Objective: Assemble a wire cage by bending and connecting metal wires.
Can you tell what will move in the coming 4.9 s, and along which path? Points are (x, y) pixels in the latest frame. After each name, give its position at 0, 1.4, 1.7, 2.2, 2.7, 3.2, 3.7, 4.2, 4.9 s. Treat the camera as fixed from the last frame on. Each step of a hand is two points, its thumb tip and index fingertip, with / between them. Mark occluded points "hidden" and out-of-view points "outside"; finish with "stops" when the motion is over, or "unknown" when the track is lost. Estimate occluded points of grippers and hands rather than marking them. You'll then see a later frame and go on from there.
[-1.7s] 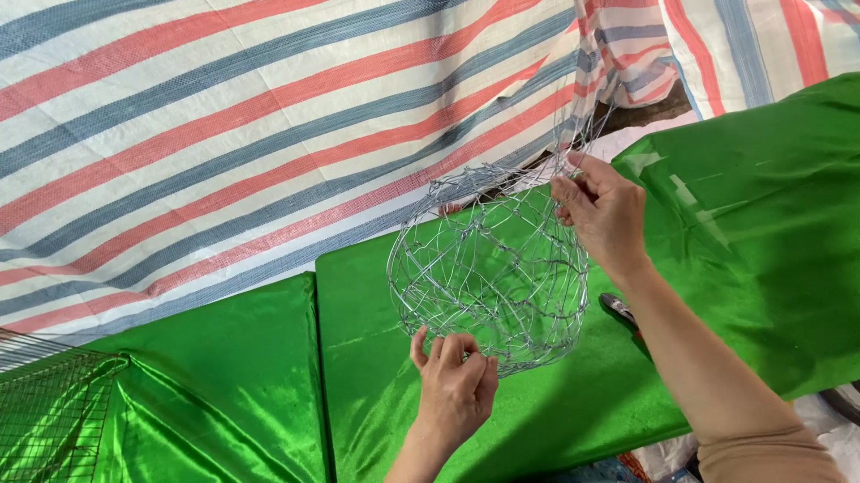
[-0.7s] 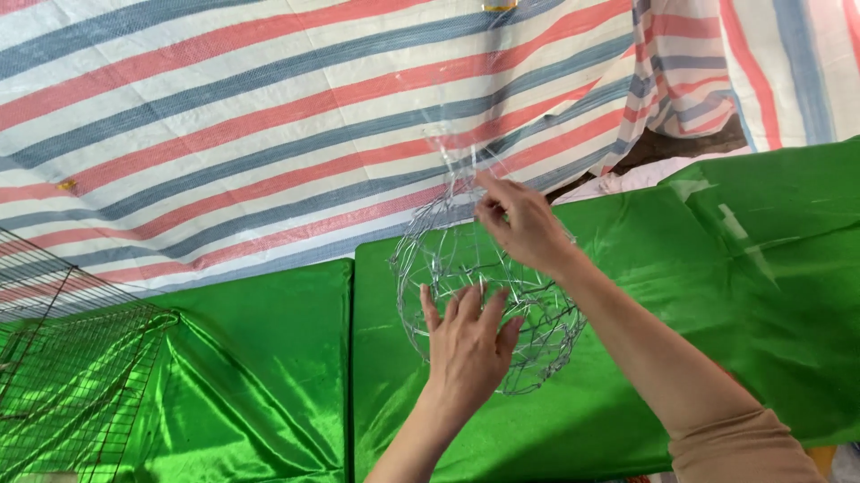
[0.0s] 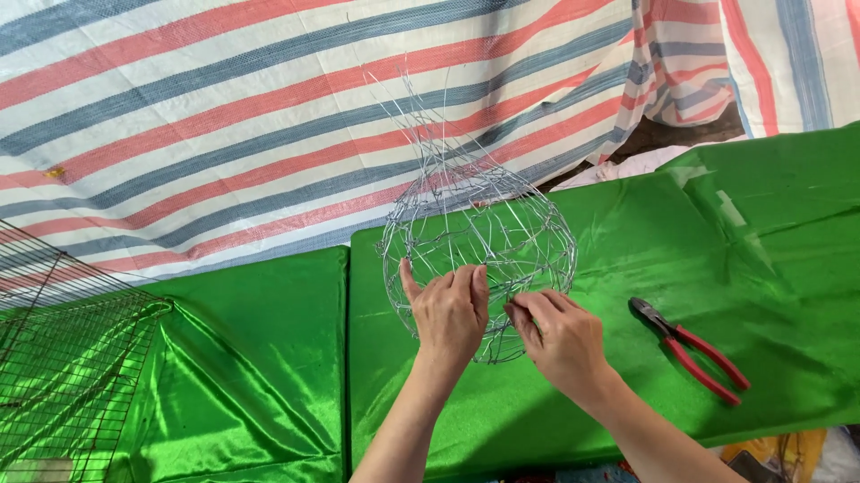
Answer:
round silver wire cage: (478, 255) (501, 260) (503, 261) (500, 256) (499, 255) (484, 252) (488, 258) (494, 258) (495, 263)
left hand: (484, 271)/(478, 277) (511, 282)/(503, 291) (517, 283)/(508, 292) (513, 273)/(506, 283) (507, 268)/(503, 279) (494, 269)/(483, 271) (505, 280)/(489, 282) (514, 295)/(500, 285) (507, 254)/(513, 250)
right hand: (514, 306)/(514, 305) (529, 351)/(534, 352) (532, 354)/(539, 367) (523, 332)/(523, 358) (522, 345)/(539, 354) (513, 377)/(515, 383) (516, 374)/(520, 388) (524, 376)/(525, 387) (532, 352)/(524, 316)

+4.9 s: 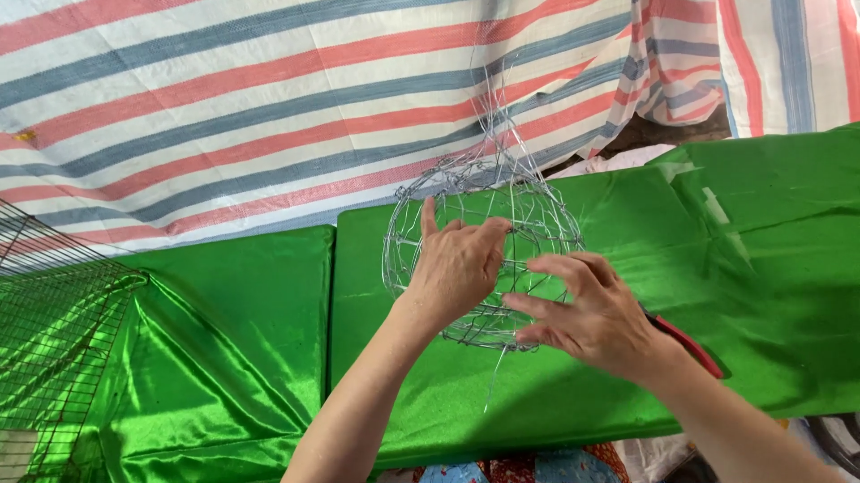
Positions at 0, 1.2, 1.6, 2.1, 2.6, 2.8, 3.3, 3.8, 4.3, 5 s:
round silver wire cage: (484, 248) (469, 236) (491, 230) (475, 247) (480, 252) (478, 251) (475, 250) stops
left hand: (496, 239)/(503, 235) (441, 319)/(444, 294) (471, 284)/(481, 288) (477, 258)/(476, 263) (461, 268)/(467, 272) (462, 267)/(467, 274) (459, 266)/(466, 276) (465, 264)/(471, 271) (464, 261)/(469, 269) (445, 264)/(459, 273)
right hand: (517, 337)/(511, 301) (463, 289)/(494, 253) (484, 265)/(489, 271) (505, 252)/(484, 214) (521, 254)/(477, 227) (531, 246)/(475, 222) (563, 254)/(529, 244) (577, 239)/(581, 266) (564, 222)/(578, 262) (509, 235)/(500, 242)

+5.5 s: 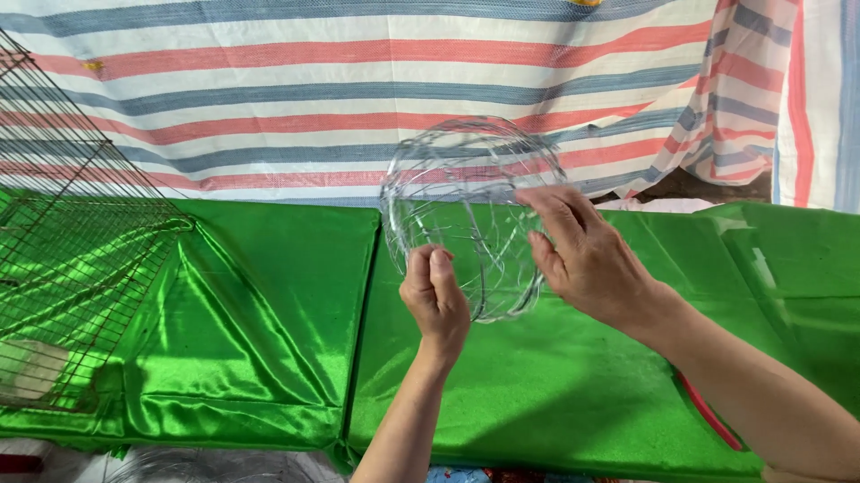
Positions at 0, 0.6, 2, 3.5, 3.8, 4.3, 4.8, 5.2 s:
round silver wire cage: (473, 217) (463, 228) (453, 234) (454, 236) (449, 236) (448, 237) (449, 239) (437, 234)
left hand: (434, 258)/(450, 266) (456, 291)/(470, 294) (450, 305)/(456, 304) (451, 275)/(449, 253) (450, 274)/(448, 252) (448, 280)/(444, 255) (452, 287)/(441, 257) (429, 275)/(435, 242)
right hand: (530, 233)/(515, 198) (484, 237)/(467, 231) (464, 263)/(458, 256) (467, 235)/(480, 256) (480, 230)/(491, 258) (469, 228)/(479, 258) (453, 240)/(463, 265) (445, 269)/(432, 253)

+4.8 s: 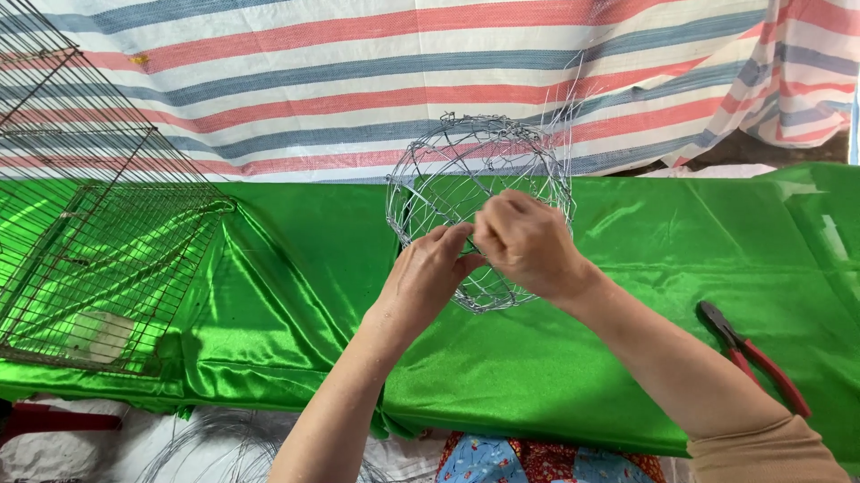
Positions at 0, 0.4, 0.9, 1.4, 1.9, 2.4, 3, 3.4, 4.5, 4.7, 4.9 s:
round silver wire cage: (478, 212) (466, 207) (458, 210) (450, 209) (449, 212) (471, 201) (466, 206) (472, 206) (466, 212) stops
left hand: (482, 261)/(471, 231) (458, 249)/(464, 216) (462, 240)/(442, 268) (446, 232)/(425, 262) (449, 234)/(427, 267) (472, 287)/(466, 278) (476, 280)/(481, 270) (477, 272)/(475, 261) (475, 289)/(472, 264) (465, 278)/(479, 278) (463, 283)/(475, 296)
right hand: (483, 213)/(494, 238) (475, 243)/(462, 227) (483, 268)/(486, 242) (474, 259)/(472, 245) (471, 257)/(459, 252) (480, 256)/(471, 262) (483, 266)/(477, 278) (488, 272)/(475, 277) (482, 282)/(484, 291) (485, 286)/(481, 289) (465, 274)/(458, 246)

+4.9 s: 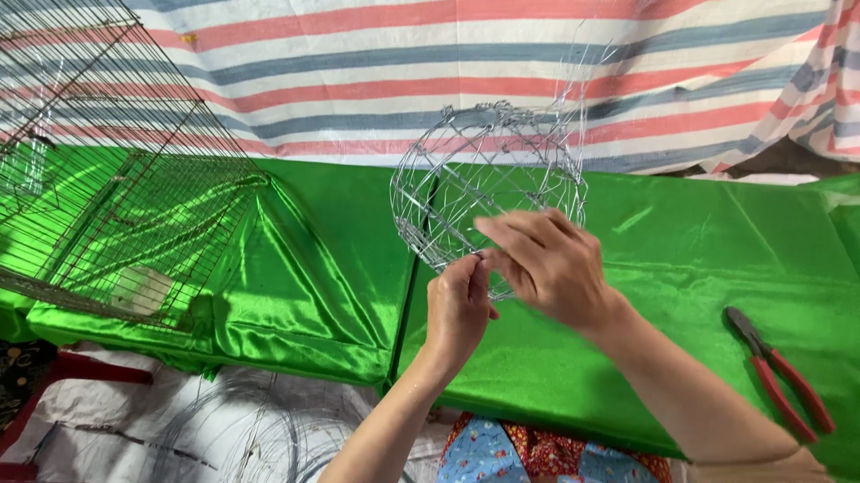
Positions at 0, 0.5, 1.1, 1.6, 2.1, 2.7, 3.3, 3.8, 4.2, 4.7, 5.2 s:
round silver wire cage: (489, 199) (499, 206) (515, 205) (521, 204) (529, 208) (528, 203) (482, 199) (497, 206) (491, 215) (478, 224) (476, 220)
left hand: (480, 265)/(492, 280) (479, 291)/(481, 280) (462, 295)/(465, 291) (456, 284)/(462, 289) (455, 266)/(467, 275) (465, 267)/(476, 274) (469, 296)/(484, 290) (505, 337)/(501, 329) (507, 227)/(491, 198) (506, 234)/(476, 261) (495, 220)/(468, 250)
right hand: (483, 253)/(478, 225) (481, 246)/(475, 242) (494, 265)/(504, 248) (508, 247)/(508, 249) (525, 255)/(518, 257) (528, 239)/(526, 239) (515, 239)/(519, 229) (499, 284)/(508, 278) (500, 294)/(502, 294) (490, 307)/(493, 301) (498, 312)/(506, 314)

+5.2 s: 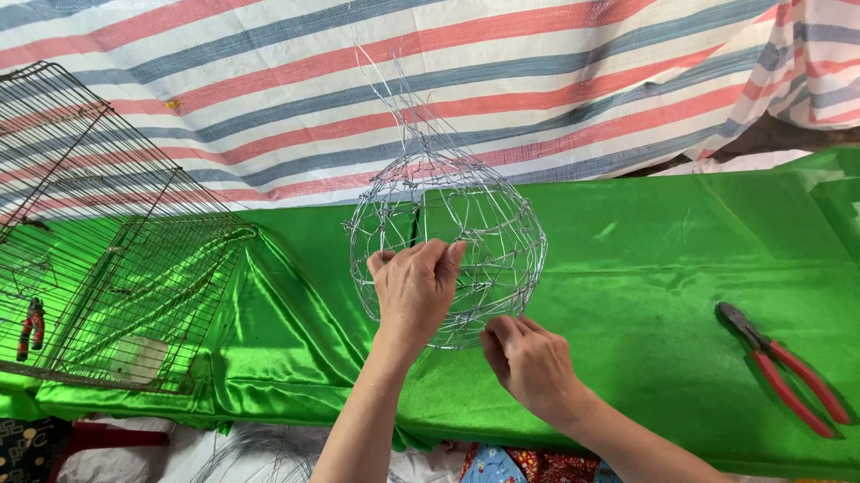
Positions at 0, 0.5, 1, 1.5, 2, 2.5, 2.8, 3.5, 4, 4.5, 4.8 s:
round silver wire cage: (447, 248) (450, 245) (446, 245) (445, 244) (437, 244) (443, 244) (436, 241) (433, 230) stops
large red-handled cutting pliers: (775, 361) (775, 361) (775, 361) (775, 361) (775, 361) (775, 361) (775, 361) (775, 361) (649, 410) (537, 373) (528, 361)
left hand: (462, 247)/(442, 279) (471, 236)/(453, 265) (461, 234)/(447, 259) (459, 229)/(447, 258) (448, 231)/(437, 269) (451, 225)/(438, 265) (438, 212)/(430, 259) (442, 193)/(423, 237) (443, 191)/(427, 235) (446, 198)/(430, 241) (443, 199)/(429, 241)
right hand: (484, 335)/(492, 336) (495, 345)/(495, 340) (491, 346)/(491, 350) (494, 344)/(498, 351) (483, 335)/(486, 353) (481, 350)/(505, 367) (482, 350)/(500, 367) (750, 363)/(774, 339) (646, 423)/(622, 378) (556, 402)/(509, 350) (543, 389)/(494, 344)

